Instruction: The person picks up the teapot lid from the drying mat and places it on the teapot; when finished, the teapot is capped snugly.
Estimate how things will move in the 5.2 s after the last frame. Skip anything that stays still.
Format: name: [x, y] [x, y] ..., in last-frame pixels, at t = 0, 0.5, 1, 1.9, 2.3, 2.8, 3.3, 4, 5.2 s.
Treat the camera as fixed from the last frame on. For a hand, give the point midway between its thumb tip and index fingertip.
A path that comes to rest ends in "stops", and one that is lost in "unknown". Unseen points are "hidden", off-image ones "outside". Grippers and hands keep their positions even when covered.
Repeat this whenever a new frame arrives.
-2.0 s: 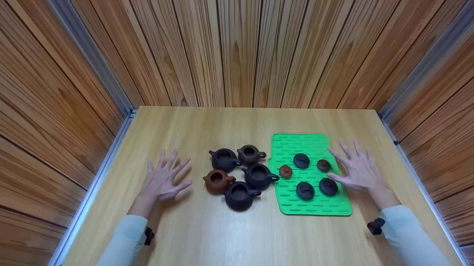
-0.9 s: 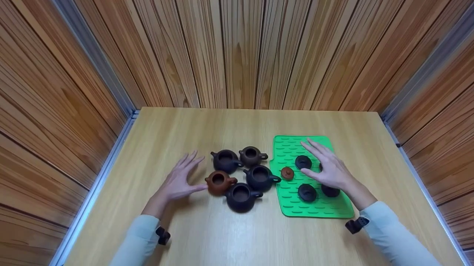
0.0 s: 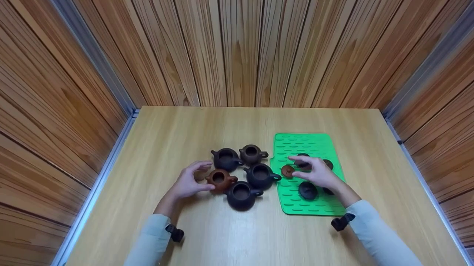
small reddish-brown teapot lid: [287, 171] [287, 171] [287, 172] [287, 174] [288, 172] [288, 162] [282, 156] [260, 163] [225, 169]
right hand: [294, 167] [291, 170] [289, 172] [289, 175] [291, 172] [290, 163] [283, 157] [262, 163] [227, 170]

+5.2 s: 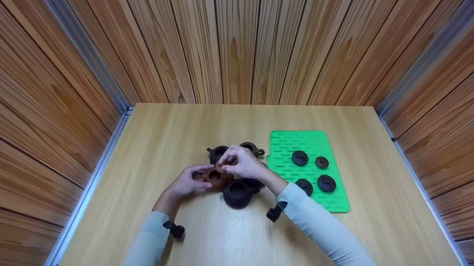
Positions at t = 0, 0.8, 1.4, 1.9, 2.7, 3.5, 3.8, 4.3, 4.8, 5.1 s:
small reddish-brown teapot lid: [221, 167] [214, 174] stops
left hand: [216, 175] [216, 175] [216, 176] [216, 176] [215, 173] [212, 155] [218, 154] [223, 155] stops
right hand: [224, 167] [218, 173] [217, 176] [216, 176] [219, 175] [223, 181] [223, 182] [227, 181] [238, 175] [247, 170]

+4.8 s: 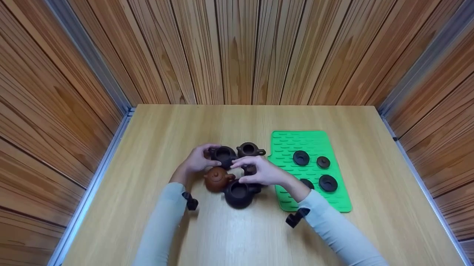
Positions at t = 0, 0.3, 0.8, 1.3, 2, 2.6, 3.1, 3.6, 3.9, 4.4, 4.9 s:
right hand: [239, 175] [248, 170] [264, 164] [282, 157] [301, 158] [302, 158] [302, 159] [301, 159] stops

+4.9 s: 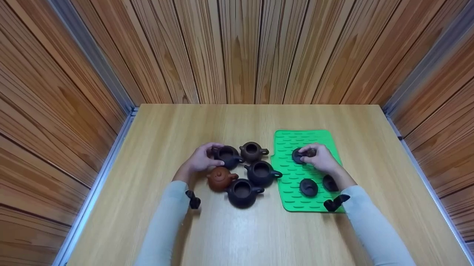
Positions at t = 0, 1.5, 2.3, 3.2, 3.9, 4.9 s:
round black teapot lid: [300, 156] [289, 147] [267, 143] [241, 144] [231, 145] [227, 151]
right hand: [302, 156] [292, 148] [271, 144] [245, 145] [234, 146] [230, 151]

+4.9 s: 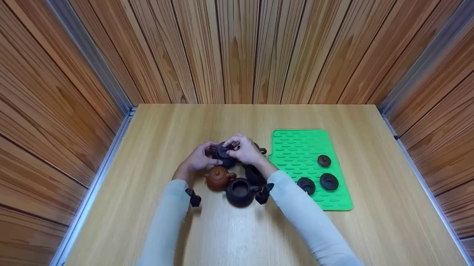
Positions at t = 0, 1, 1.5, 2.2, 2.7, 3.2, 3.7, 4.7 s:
right hand: [228, 150] [228, 153] [228, 153] [227, 153] [227, 153] [230, 152] [234, 150] [256, 146]

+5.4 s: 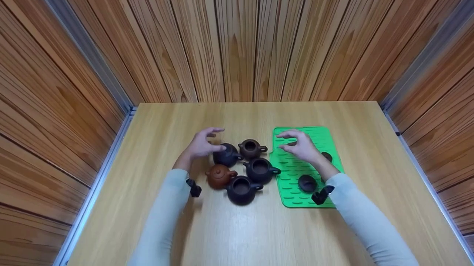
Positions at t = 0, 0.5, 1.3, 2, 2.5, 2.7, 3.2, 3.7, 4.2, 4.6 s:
small dark brown teapot lid: [326, 157] [326, 157] [326, 157] [326, 157] [326, 157] [325, 158] [325, 158] [325, 158] [323, 156] [317, 151]
left hand: [228, 139] [237, 133] [250, 141] [251, 145] stops
right hand: [282, 143] [298, 143] [318, 147] [324, 153] [327, 154] [328, 155] [327, 157] [328, 156] [325, 154] [318, 151]

